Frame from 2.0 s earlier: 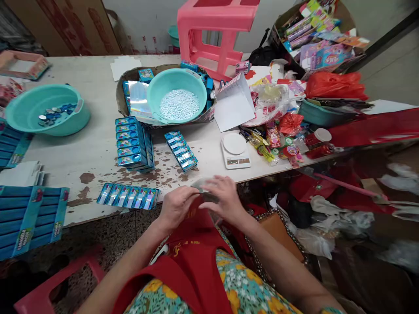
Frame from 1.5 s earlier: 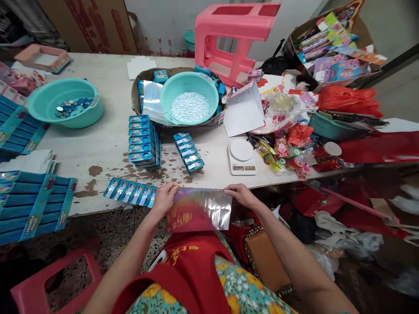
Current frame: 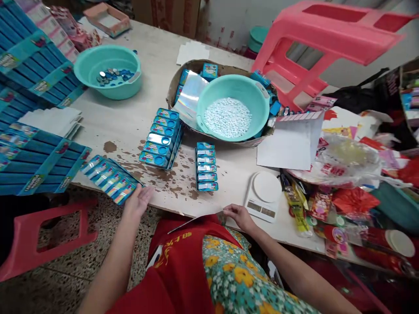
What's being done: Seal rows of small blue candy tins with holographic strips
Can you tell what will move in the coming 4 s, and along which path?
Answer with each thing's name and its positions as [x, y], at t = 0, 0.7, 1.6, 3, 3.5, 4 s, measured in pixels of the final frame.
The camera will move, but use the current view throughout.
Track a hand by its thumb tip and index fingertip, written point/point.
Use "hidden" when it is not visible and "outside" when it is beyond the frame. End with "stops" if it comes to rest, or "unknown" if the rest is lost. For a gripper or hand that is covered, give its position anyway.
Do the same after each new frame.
holographic sticker sheet: [195, 222] [194, 209] [193, 209] [195, 216] stops
tray of blue candy tins: [111, 179] [113, 160] stops
tray of blue candy tins: [207, 167] [207, 167] [207, 167] [207, 167] [201, 169] [186, 175]
left hand: [140, 188]/[146, 187] [210, 208]/[208, 204] [221, 200]/[218, 205] [197, 143]/[195, 144] unknown
right hand: [223, 213]/[223, 213] [228, 203]/[224, 198] [232, 216]/[231, 216] [205, 143]/[206, 146] unknown

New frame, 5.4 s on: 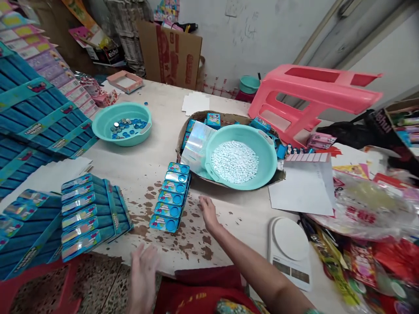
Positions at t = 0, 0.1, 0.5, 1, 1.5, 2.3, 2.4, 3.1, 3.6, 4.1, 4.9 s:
holographic sticker sheet: [206, 278] [206, 278] [206, 278] [206, 278] [206, 278] [210, 271] [212, 269] [220, 280] [220, 280] [220, 280] [215, 268]
tray of blue candy tins: [170, 197] [170, 197] [171, 205] [199, 204] [203, 203] [200, 199] stops
tray of blue candy tins: [185, 201] [185, 201] [181, 216] [194, 215] stops
left hand: [135, 254]/[142, 246] [148, 236]/[155, 230] [154, 220]/[158, 214] [172, 173]/[181, 178] [184, 195]/[201, 194] [235, 261]/[233, 268] [236, 258]/[234, 264] [258, 277]/[257, 271] [207, 246]/[204, 235] [204, 232]/[199, 229] [232, 256]/[229, 264]
right hand: [201, 199]/[198, 200] [199, 188]/[196, 190] [211, 193]/[204, 194] [237, 214]/[224, 214] [222, 211]/[211, 212] [245, 272]/[237, 257] [246, 270]/[238, 256] [263, 269]/[265, 272] [218, 232]/[220, 233] [222, 222]/[226, 215] [244, 281]/[235, 269]

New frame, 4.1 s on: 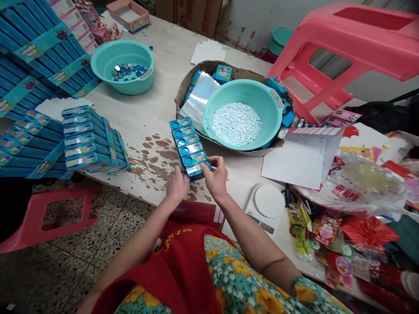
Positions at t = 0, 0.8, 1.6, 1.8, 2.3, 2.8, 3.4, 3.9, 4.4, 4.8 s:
holographic sticker sheet: [195, 212] [194, 205] [194, 211] [194, 211] [194, 211] [195, 203] [190, 198] [190, 198] [190, 198] [192, 203]
left hand: [188, 175]/[184, 172] [210, 200]/[207, 205] [185, 172]/[186, 169] [182, 164]/[181, 160] [180, 179]/[179, 181] [204, 198]/[202, 202] [199, 188]/[198, 195] [182, 155]/[179, 152] [190, 194]/[189, 193] [199, 197]/[196, 202]
right hand: [203, 164]/[209, 160] [215, 217]/[210, 208] [199, 165]/[201, 167] [197, 158]/[199, 159] [221, 166]/[223, 159] [210, 213]/[204, 207] [209, 180]/[211, 183] [192, 147]/[196, 144] [214, 185]/[214, 179] [205, 214]/[200, 208]

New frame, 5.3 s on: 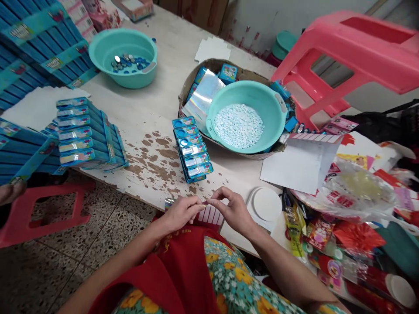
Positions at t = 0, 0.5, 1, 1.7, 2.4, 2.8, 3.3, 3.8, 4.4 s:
holographic sticker sheet: [198, 213] [198, 213] [198, 213] [193, 204] [192, 210] [192, 210] [192, 210] [191, 205] [189, 206]
left hand: [202, 206]/[199, 216] [177, 140]/[174, 139] [171, 162]/[171, 162] [192, 195]/[190, 201] [173, 145]/[177, 140] [175, 132]/[174, 130] [181, 186]/[180, 184] [182, 195]/[183, 199] [182, 194]/[183, 197]
right hand: [208, 198]/[211, 201] [189, 134]/[192, 137] [221, 143]/[222, 141] [199, 211]/[199, 210] [187, 137]/[190, 141] [186, 128]/[191, 123] [210, 164]/[212, 158] [193, 211]/[189, 204] [193, 212]/[191, 210]

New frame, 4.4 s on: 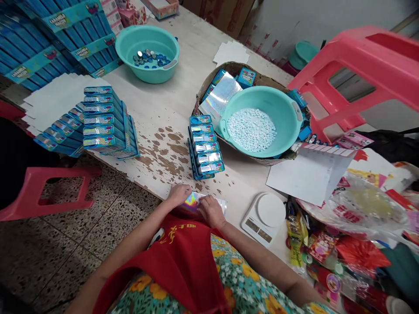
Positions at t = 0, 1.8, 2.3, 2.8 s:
holographic sticker sheet: [196, 201] [188, 200] stops
tray of blue candy tins: [206, 144] [204, 146] [68, 96] [68, 98]
right hand: [199, 208]/[198, 207] [216, 136]/[201, 139] [58, 81]/[98, 87] [205, 182]/[201, 186]

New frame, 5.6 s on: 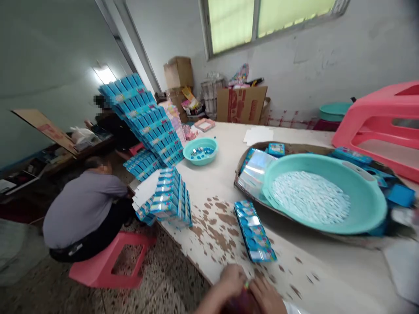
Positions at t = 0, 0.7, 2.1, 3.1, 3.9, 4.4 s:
holographic sticker sheet: [252, 301] [265, 306] [259, 302] [266, 311] [260, 300] [259, 301]
left hand: [241, 276]/[245, 283] [248, 240]/[248, 237] [237, 267]/[240, 269] [243, 233]/[243, 232] [231, 271]/[229, 280] [231, 270]/[229, 278]
right hand: [248, 290]/[241, 289] [259, 237]/[258, 238] [245, 290]/[247, 296] [259, 223]/[262, 220] [241, 289]/[235, 271] [240, 290]/[233, 277]

